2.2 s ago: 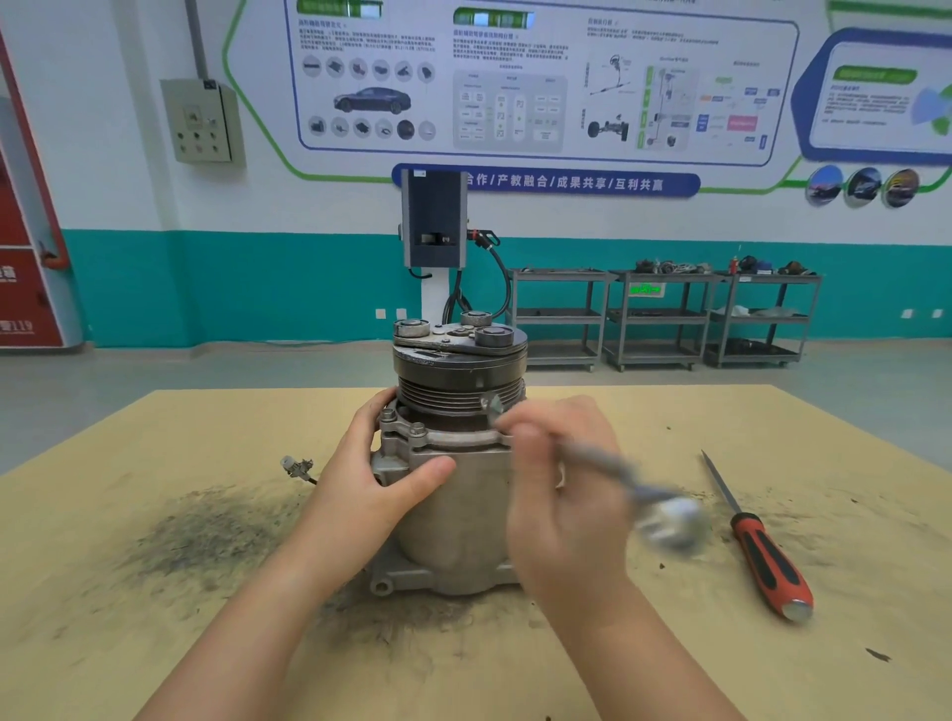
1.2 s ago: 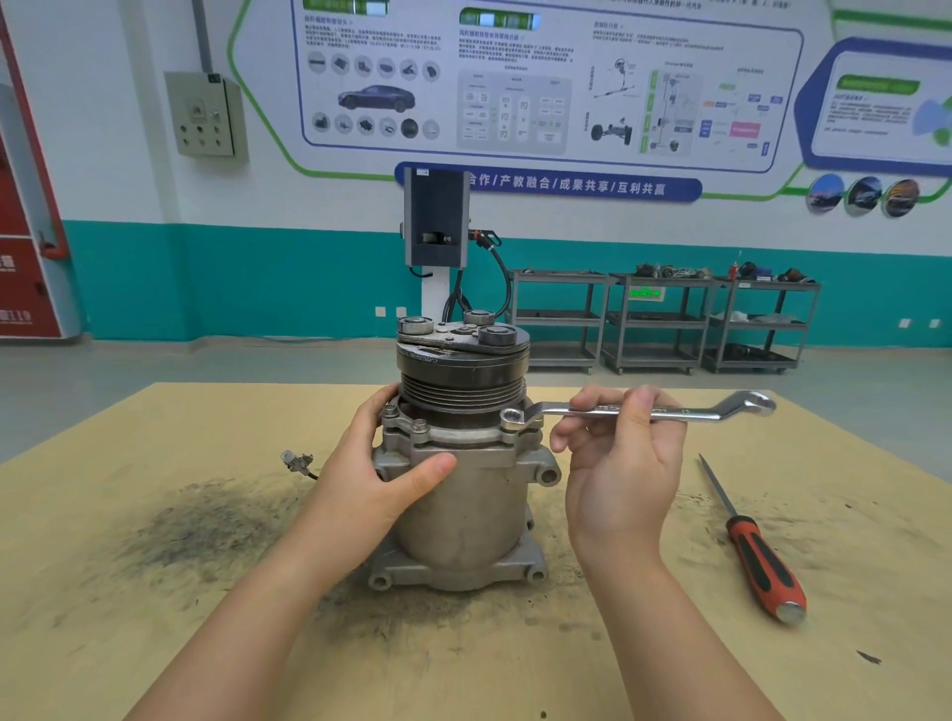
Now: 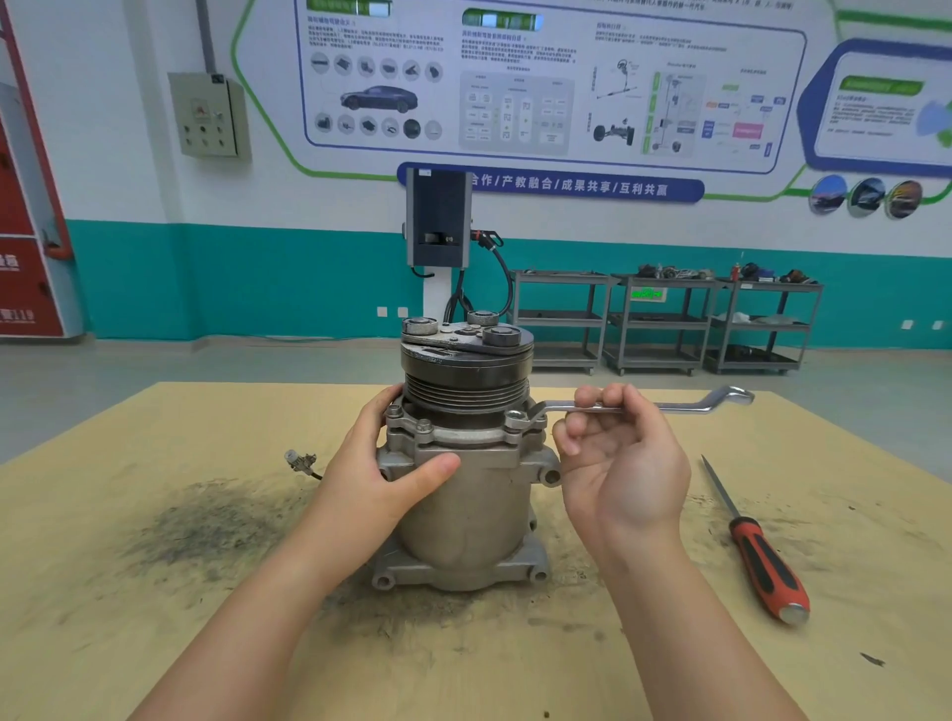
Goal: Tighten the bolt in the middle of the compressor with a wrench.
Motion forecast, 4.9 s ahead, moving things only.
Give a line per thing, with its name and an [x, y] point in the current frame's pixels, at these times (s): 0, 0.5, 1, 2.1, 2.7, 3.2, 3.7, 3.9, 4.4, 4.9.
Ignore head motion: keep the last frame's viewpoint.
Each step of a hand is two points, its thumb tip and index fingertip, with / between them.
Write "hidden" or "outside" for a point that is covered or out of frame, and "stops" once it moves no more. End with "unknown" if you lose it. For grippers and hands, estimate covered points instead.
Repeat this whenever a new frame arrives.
silver offset ring wrench: [628, 407] [601, 476] [691, 440] [461, 520] [630, 402] [614, 390] [524, 494] [591, 477] [620, 399] [622, 472]
left hand: [450, 461]/[410, 373] [460, 454]/[414, 380] [450, 456]/[415, 382] [458, 459]/[419, 378] [452, 452]/[411, 375] [450, 454]/[409, 376] [462, 464]/[417, 377] [469, 454]/[419, 380] [451, 454]/[412, 377] [456, 451]/[413, 376]
right hand: [616, 392]/[608, 404] [555, 417]/[516, 429] [644, 394]/[588, 412] [447, 451]/[456, 440] [615, 375]/[625, 357] [625, 365]/[604, 378] [496, 435]/[479, 435] [539, 408]/[506, 403] [603, 389]/[601, 381] [568, 414]/[529, 419]

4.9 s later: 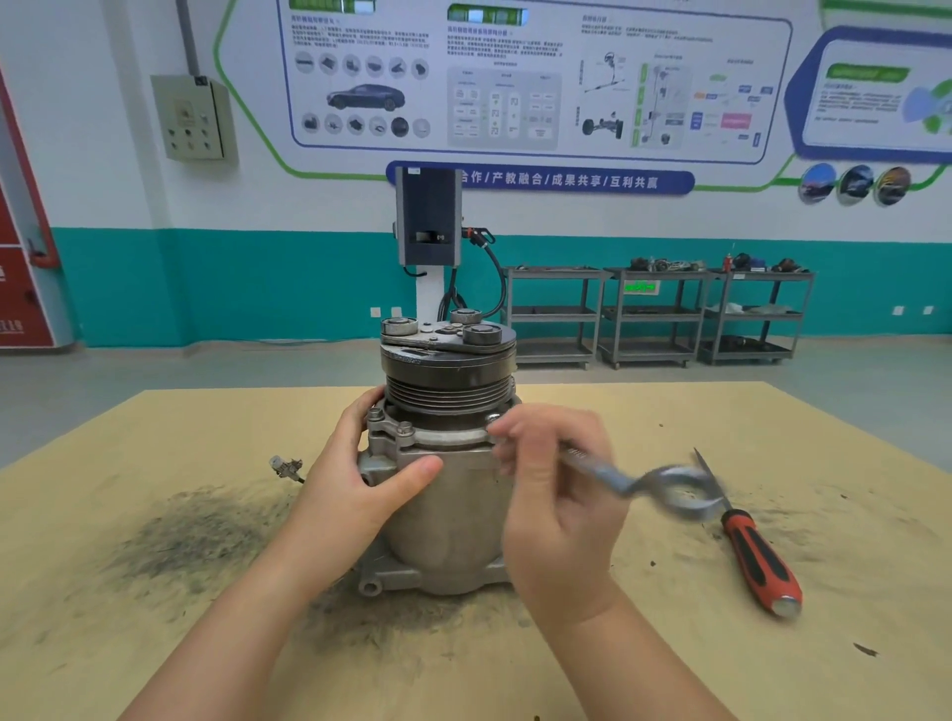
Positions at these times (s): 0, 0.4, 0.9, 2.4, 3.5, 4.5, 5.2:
silver offset ring wrench: [602, 471] [563, 475] [620, 397] [619, 397] [579, 389] [532, 480] [639, 394]
right hand: [546, 413]/[507, 419] [493, 415]/[471, 422] [611, 370]/[578, 387] [592, 374]/[623, 345] [526, 364]/[504, 346] [481, 426]/[469, 431] [636, 379]/[631, 372]

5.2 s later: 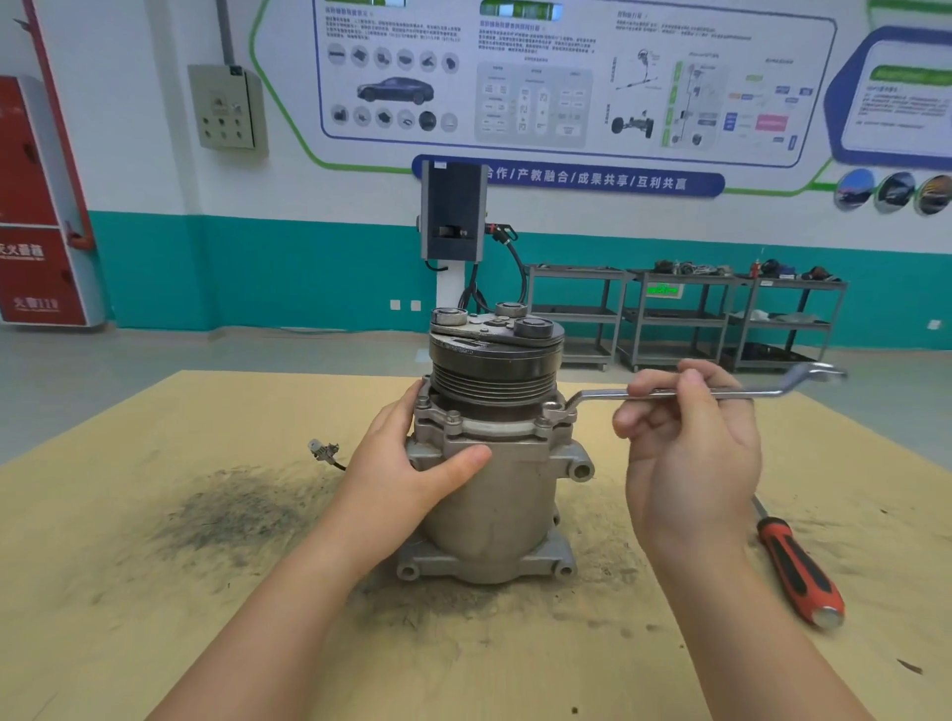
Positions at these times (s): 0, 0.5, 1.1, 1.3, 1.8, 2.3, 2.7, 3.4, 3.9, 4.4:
silver offset ring wrench: [693, 394] [645, 385] [651, 390] [708, 440] [724, 402] [673, 400] [513, 488] [694, 418] [731, 454] [675, 402]
left hand: [486, 449]/[440, 372] [502, 462]/[443, 373] [498, 460]/[450, 380] [501, 455]/[455, 384] [505, 456]/[458, 395] [502, 454]/[464, 393] [486, 454]/[470, 405] [502, 454]/[458, 395] [499, 455]/[463, 400] [498, 454]/[455, 394]
right hand: [689, 379]/[686, 372] [644, 371]/[644, 360] [652, 375]/[651, 371] [676, 402]/[663, 408] [700, 375]/[658, 398] [675, 371]/[651, 398] [504, 441]/[486, 443] [673, 391]/[651, 417] [648, 395]/[610, 423] [665, 378]/[656, 405]

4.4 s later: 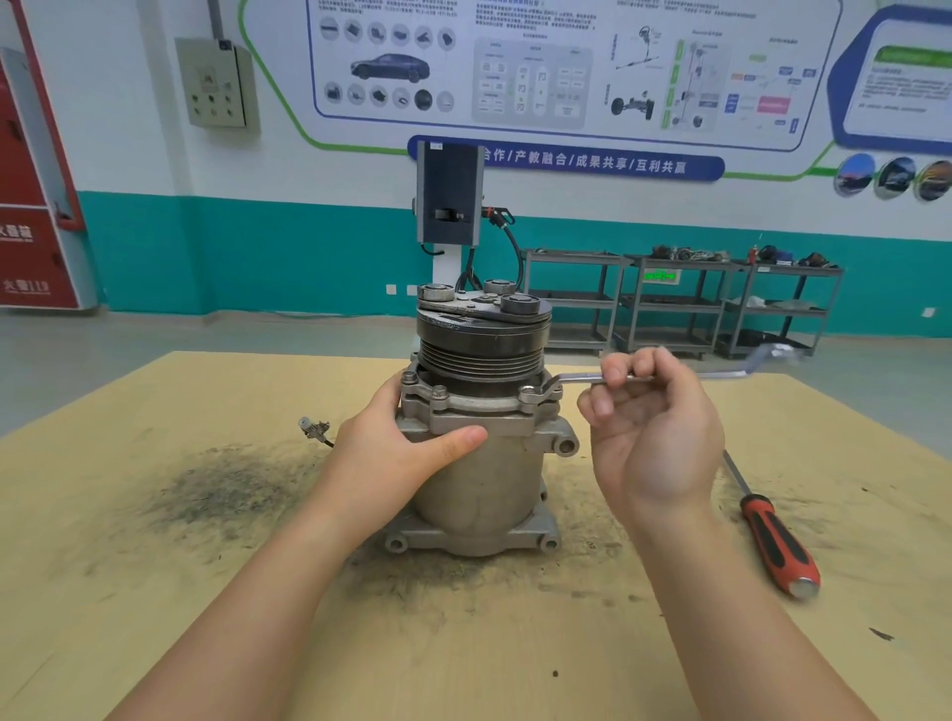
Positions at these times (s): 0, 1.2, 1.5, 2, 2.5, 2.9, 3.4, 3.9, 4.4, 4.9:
silver offset ring wrench: [657, 376] [671, 391] [521, 466] [670, 373] [685, 429] [739, 379] [642, 359] [556, 466] [622, 375] [617, 383]
left hand: [482, 427]/[442, 371] [484, 425]/[445, 374] [478, 429]/[449, 376] [483, 428]/[442, 370] [486, 429]/[445, 371] [472, 426]/[438, 376] [510, 416]/[384, 343] [497, 413]/[386, 354] [464, 424]/[428, 358] [460, 423]/[434, 354]
right hand: [648, 353]/[638, 378] [641, 372]/[637, 391] [493, 419]/[479, 431] [642, 352]/[643, 372] [622, 383]/[594, 403] [688, 344]/[661, 351] [624, 340]/[621, 350] [509, 407]/[493, 413] [599, 354]/[598, 345] [615, 355]/[610, 359]

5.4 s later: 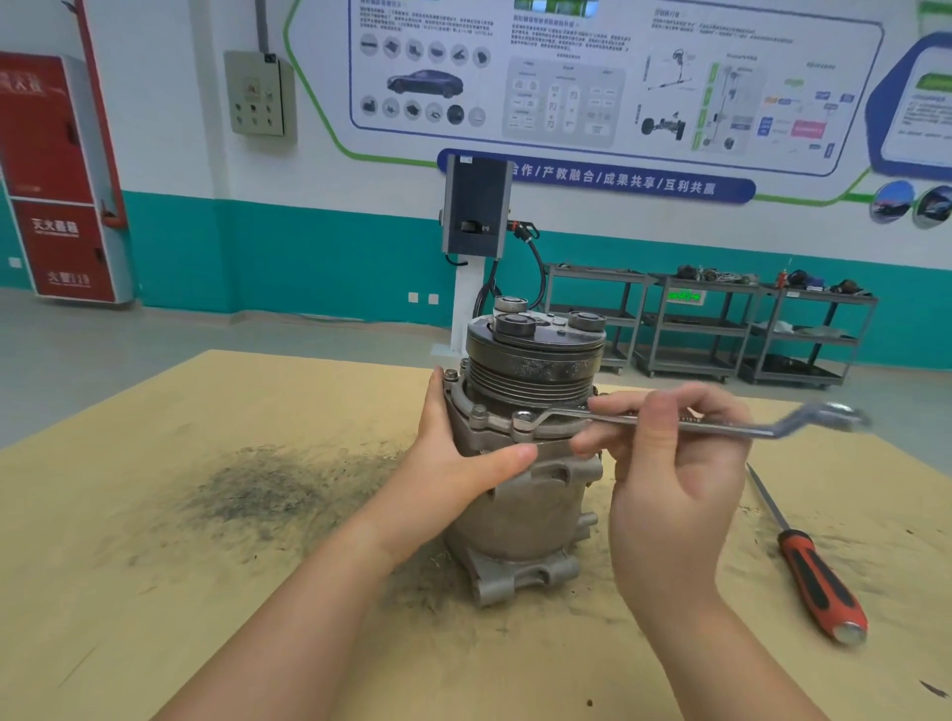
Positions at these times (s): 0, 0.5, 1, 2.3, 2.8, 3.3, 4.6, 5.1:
silver offset ring wrench: [687, 425] [672, 456] [637, 395] [653, 399] [554, 541] [424, 418] [661, 404] [647, 544]
left hand: [534, 456]/[443, 354] [543, 468]/[432, 361] [535, 464]/[437, 360] [504, 411]/[465, 369] [501, 433]/[460, 367] [503, 446]/[493, 383] [511, 455]/[459, 386] [517, 452]/[458, 384]
right hand: [664, 382]/[657, 394] [574, 409]/[547, 414] [638, 368]/[621, 368] [650, 376]/[635, 378] [485, 477]/[486, 458] [431, 385]/[413, 374] [651, 383]/[626, 378] [561, 475]/[576, 467]

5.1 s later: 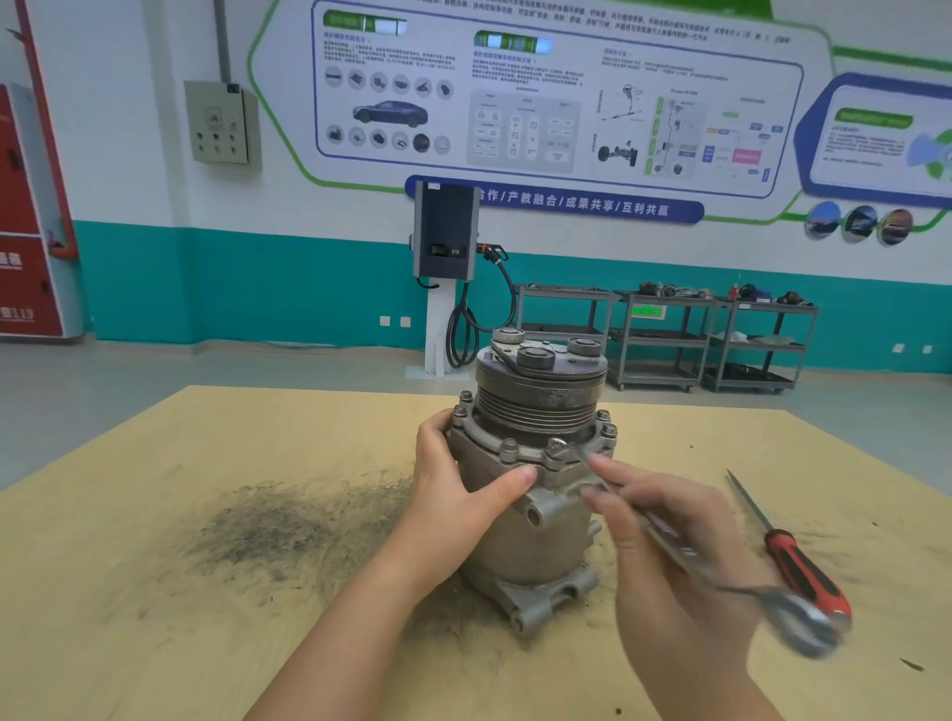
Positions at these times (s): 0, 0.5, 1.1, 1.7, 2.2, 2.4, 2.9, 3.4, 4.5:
silver offset ring wrench: [681, 550] [463, 499] [695, 428] [722, 487] [556, 500] [726, 449] [668, 430] [714, 514] [732, 456]
left hand: [536, 473]/[470, 411] [497, 477]/[474, 418] [545, 470]/[470, 389] [545, 469]/[470, 399] [534, 463]/[480, 394] [547, 471]/[469, 397] [545, 470]/[472, 398] [543, 471]/[476, 401] [484, 421]/[487, 424]
right hand: [595, 493]/[610, 484] [477, 458]/[477, 454] [670, 405]/[677, 402] [673, 446]/[667, 442] [516, 449]/[486, 440] [696, 420]/[689, 415] [660, 420]/[660, 409] [663, 460]/[633, 445] [710, 436]/[707, 430]

